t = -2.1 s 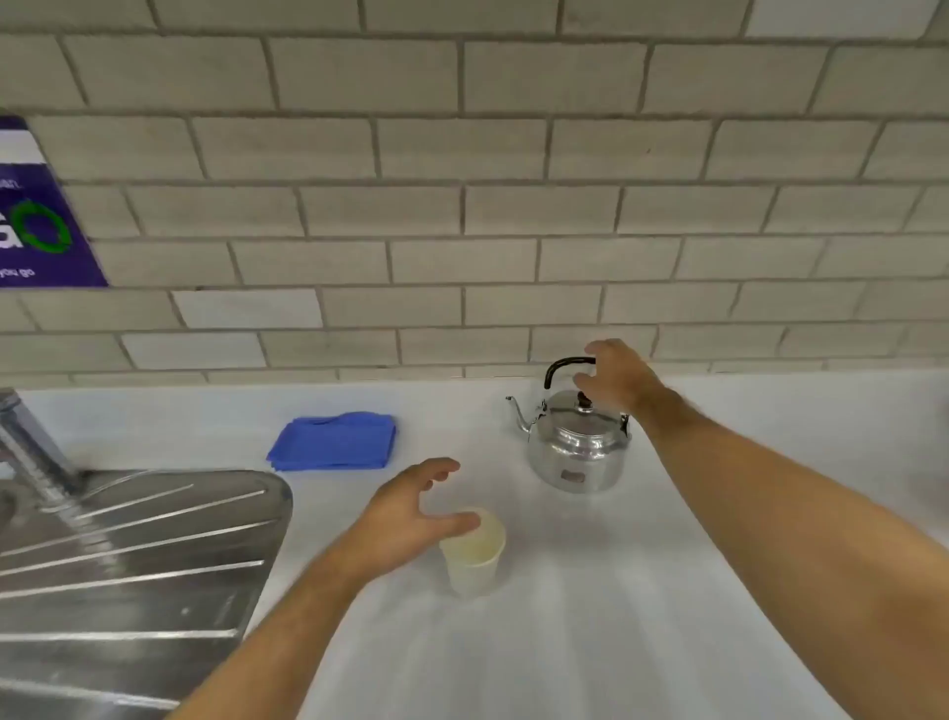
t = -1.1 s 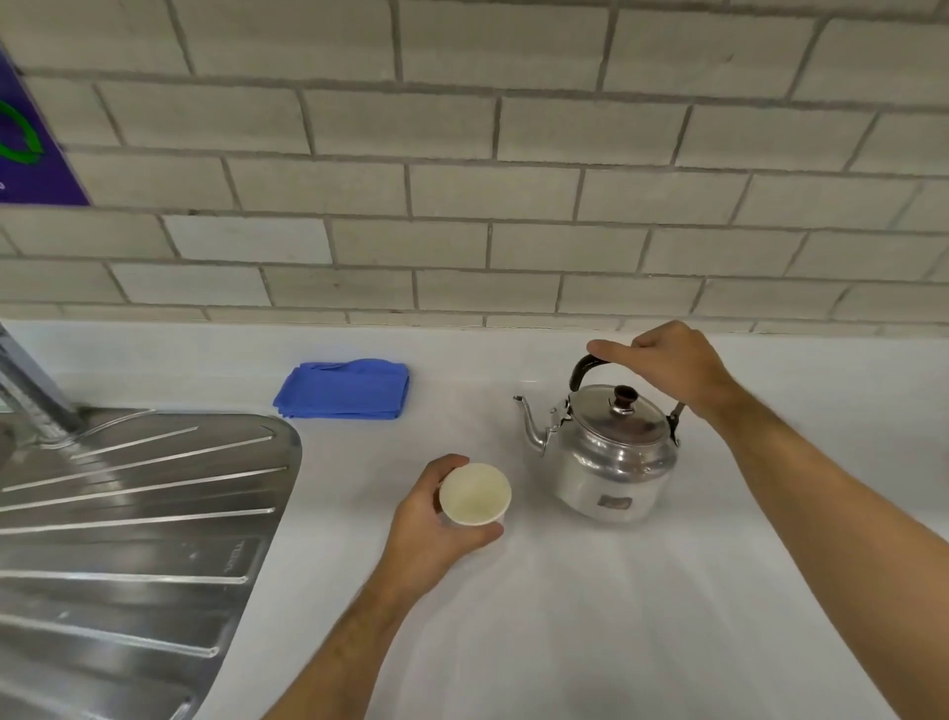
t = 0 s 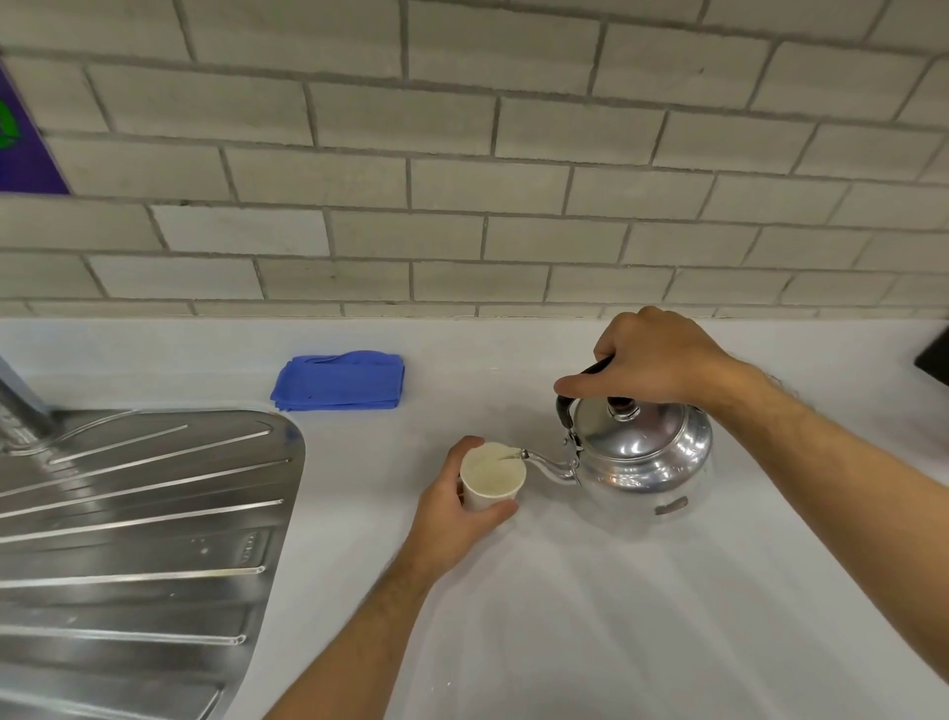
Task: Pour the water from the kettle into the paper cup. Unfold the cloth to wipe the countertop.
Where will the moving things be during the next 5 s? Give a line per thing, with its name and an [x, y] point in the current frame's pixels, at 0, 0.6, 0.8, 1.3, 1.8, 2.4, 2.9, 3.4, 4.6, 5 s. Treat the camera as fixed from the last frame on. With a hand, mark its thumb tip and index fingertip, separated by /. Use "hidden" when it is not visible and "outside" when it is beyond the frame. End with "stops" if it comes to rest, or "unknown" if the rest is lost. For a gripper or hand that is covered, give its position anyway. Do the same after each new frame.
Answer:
silver kettle with black handle: [642, 460] [650, 458] [654, 458] [657, 454] [657, 450] [658, 446] [638, 465] [621, 437] [595, 379] [595, 379]
left hand: [516, 510]/[487, 446] [517, 510]/[487, 445] [517, 509]/[488, 446] [518, 510]/[488, 445] [517, 510]/[488, 445] [517, 510]/[489, 446] [518, 518]/[486, 450] [504, 527]/[485, 470] [482, 539]/[479, 468] [329, 423]/[329, 409]
right hand: [558, 388]/[635, 375] [562, 388]/[638, 375] [563, 389]/[638, 377] [564, 390]/[637, 372] [560, 390]/[634, 368] [558, 388]/[630, 367] [577, 395]/[656, 366] [598, 342]/[672, 347] [605, 279]/[608, 289] [435, 352]/[437, 349]

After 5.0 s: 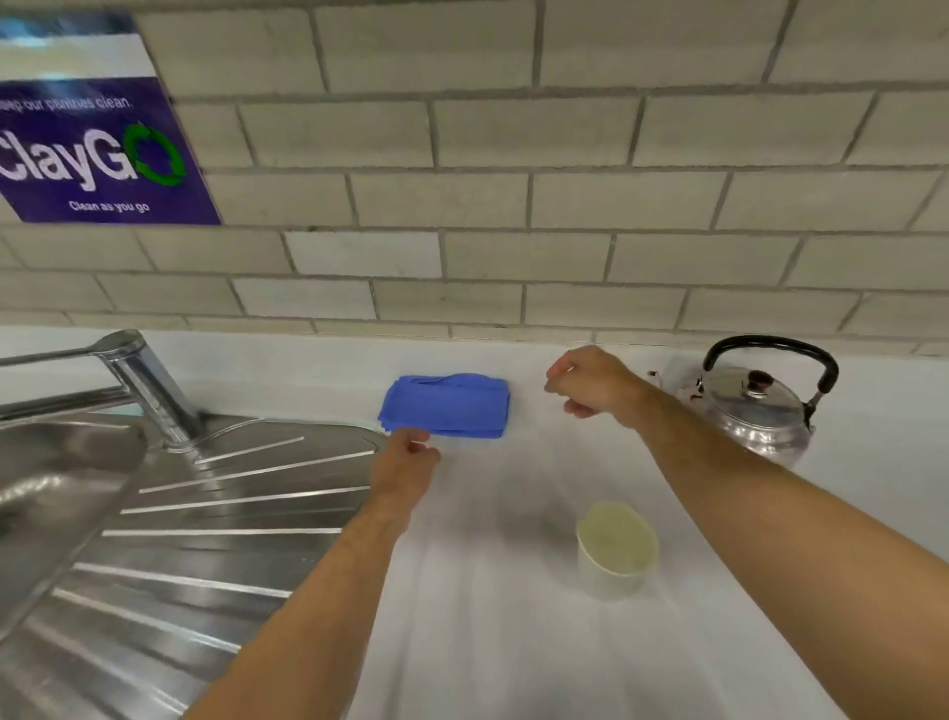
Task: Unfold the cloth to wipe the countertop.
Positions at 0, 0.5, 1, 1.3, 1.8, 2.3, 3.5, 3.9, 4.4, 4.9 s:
blue cloth: [446, 404] [443, 400] [442, 398] [447, 400] [450, 568] [471, 593] outside outside outside outside
left hand: [433, 454]/[434, 439] [393, 412]/[385, 424] [395, 400]/[407, 382] [390, 402]/[403, 383] [402, 604]/[409, 573] [487, 574]/[516, 536] outside/[613, 719] outside/[446, 700] outside/[732, 681] outside
right hand: [547, 385]/[550, 381] [489, 413]/[503, 413] [475, 395]/[488, 398] [494, 406]/[496, 393] [509, 533]/[495, 510] [689, 680]/[663, 679] [703, 649]/[687, 591] [706, 651]/[686, 592] [726, 620]/[694, 587] [756, 643]/[719, 599]

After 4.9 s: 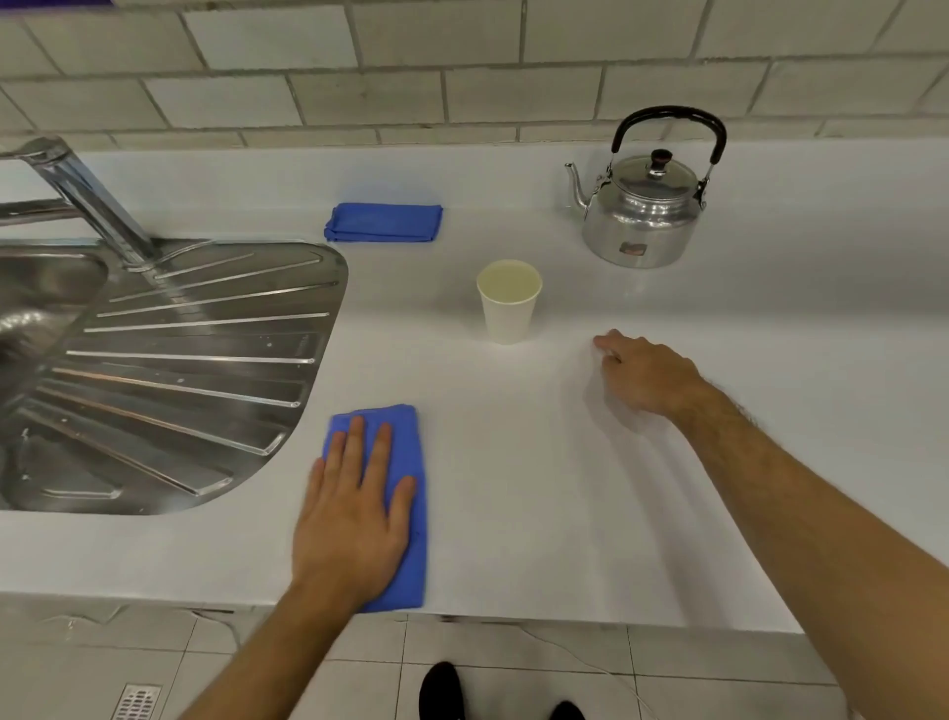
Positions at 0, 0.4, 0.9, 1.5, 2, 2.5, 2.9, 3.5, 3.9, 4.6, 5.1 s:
blue cloth: [374, 506] [453, 477] [610, 461] [606, 333] [620, 403] [678, 313] [744, 418] [489, 425] [398, 347] [410, 304] [519, 263]
left hand: [408, 480]/[381, 422] [484, 446]/[444, 397] [616, 421]/[615, 398] [429, 372]/[414, 329] [428, 371]/[414, 328] [430, 371]/[415, 330] [430, 372]/[414, 333] [385, 367]/[376, 331] [324, 361]/[331, 336] [433, 305]/[429, 272] [519, 295]/[540, 254]
right hand: [616, 356]/[599, 338] [614, 367]/[593, 346] [612, 408]/[591, 381] [568, 316]/[578, 288] [593, 402]/[577, 363] [631, 300]/[654, 274] [697, 405]/[715, 362] [413, 425]/[459, 367] [346, 327]/[356, 311] [590, 334]/[600, 301] [592, 335]/[601, 297]

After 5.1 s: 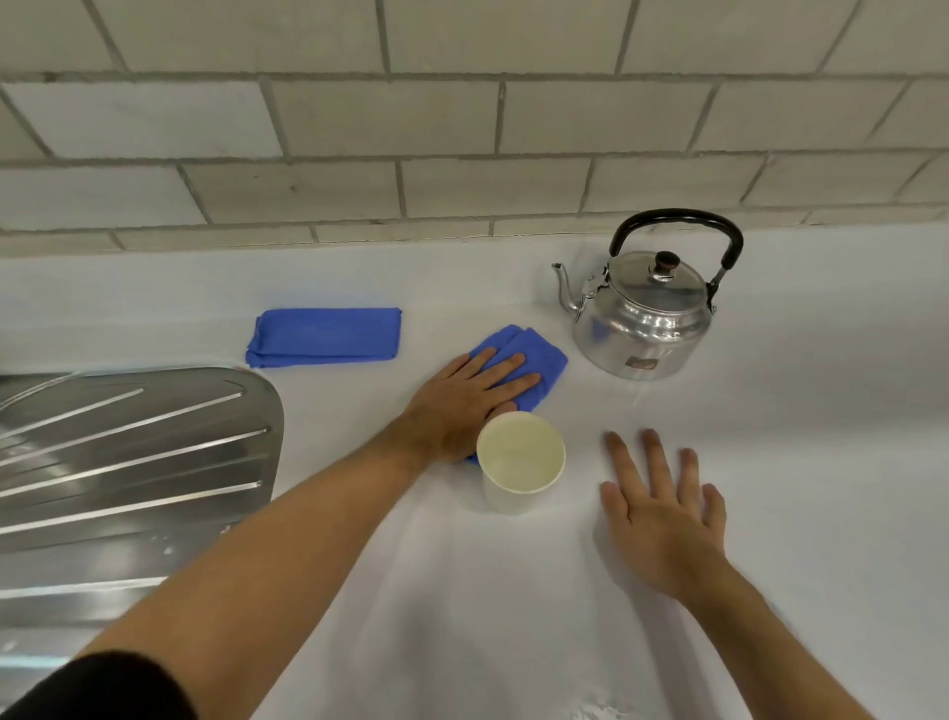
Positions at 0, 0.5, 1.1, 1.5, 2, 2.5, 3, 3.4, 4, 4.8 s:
blue cloth: [507, 383] [385, 445] [412, 636] [602, 648] [637, 602] [588, 434] [469, 362] [520, 372] [478, 394] [634, 552]
left hand: [512, 424]/[531, 370] [402, 458]/[411, 409] [457, 643]/[434, 562] [656, 667]/[631, 573] [528, 611]/[565, 603] [414, 504]/[402, 445] stops
right hand: [614, 482]/[617, 430] [613, 480]/[612, 431] [614, 485]/[610, 435] [652, 510]/[630, 464] [604, 579]/[615, 524] [560, 444]/[545, 400] [455, 393]/[434, 355] [515, 400]/[488, 363] [488, 436]/[447, 405] [586, 574]/[586, 502]

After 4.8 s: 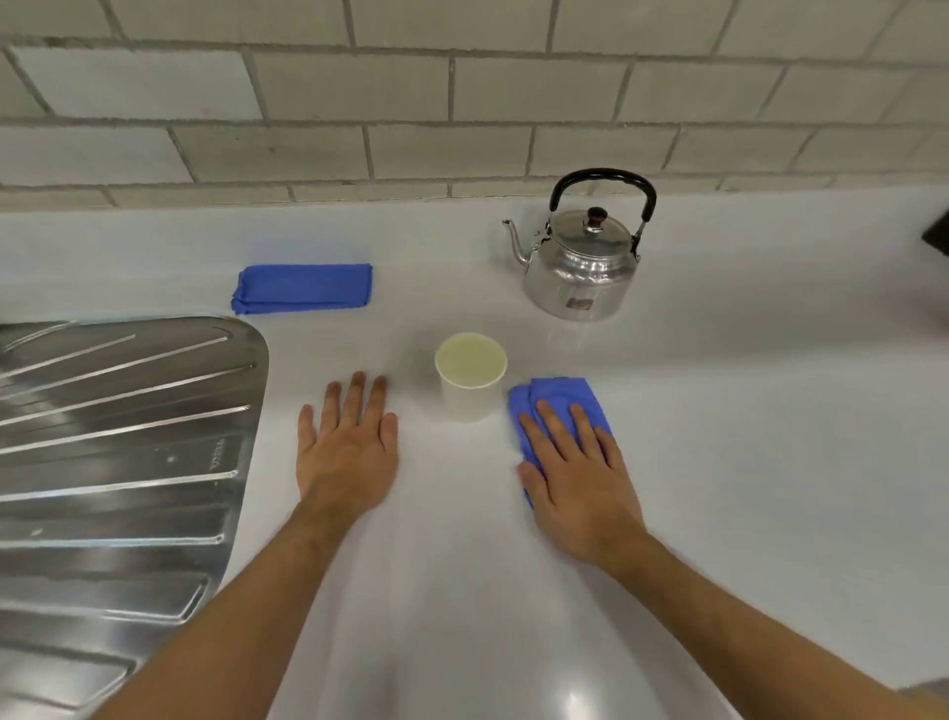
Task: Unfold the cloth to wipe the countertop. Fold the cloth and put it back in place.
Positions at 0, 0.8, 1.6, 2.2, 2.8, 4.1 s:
blue cloth: [565, 442] [684, 526] [366, 647] [309, 643] [320, 572] [303, 278]
left hand: [384, 413]/[373, 372] [369, 428]/[366, 394] [280, 511]/[304, 456] [303, 632]/[231, 646] [314, 574]/[287, 583] [240, 284]/[250, 272]
right hand: [526, 461]/[528, 409] [651, 549]/[646, 484] [275, 664]/[329, 562] [292, 548]/[285, 511] [336, 485]/[338, 465] [366, 287]/[360, 267]

